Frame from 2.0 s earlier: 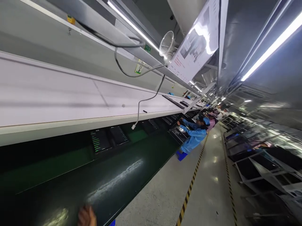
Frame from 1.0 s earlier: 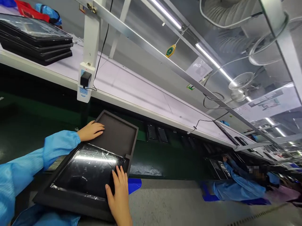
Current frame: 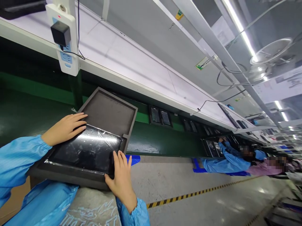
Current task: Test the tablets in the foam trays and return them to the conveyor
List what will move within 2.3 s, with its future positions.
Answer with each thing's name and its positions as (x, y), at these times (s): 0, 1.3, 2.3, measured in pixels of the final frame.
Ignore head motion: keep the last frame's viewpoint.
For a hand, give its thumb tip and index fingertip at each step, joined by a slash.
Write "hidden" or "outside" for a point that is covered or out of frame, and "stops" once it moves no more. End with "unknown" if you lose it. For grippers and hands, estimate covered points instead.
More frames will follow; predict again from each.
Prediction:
black foam tray with one tablet: (95, 137) (101, 135) (102, 134)
left hand: (85, 129)/(88, 124) (73, 149)/(81, 136) (69, 142)/(75, 129)
right hand: (107, 176)/(113, 152) (124, 154)/(125, 149) (123, 151)/(128, 146)

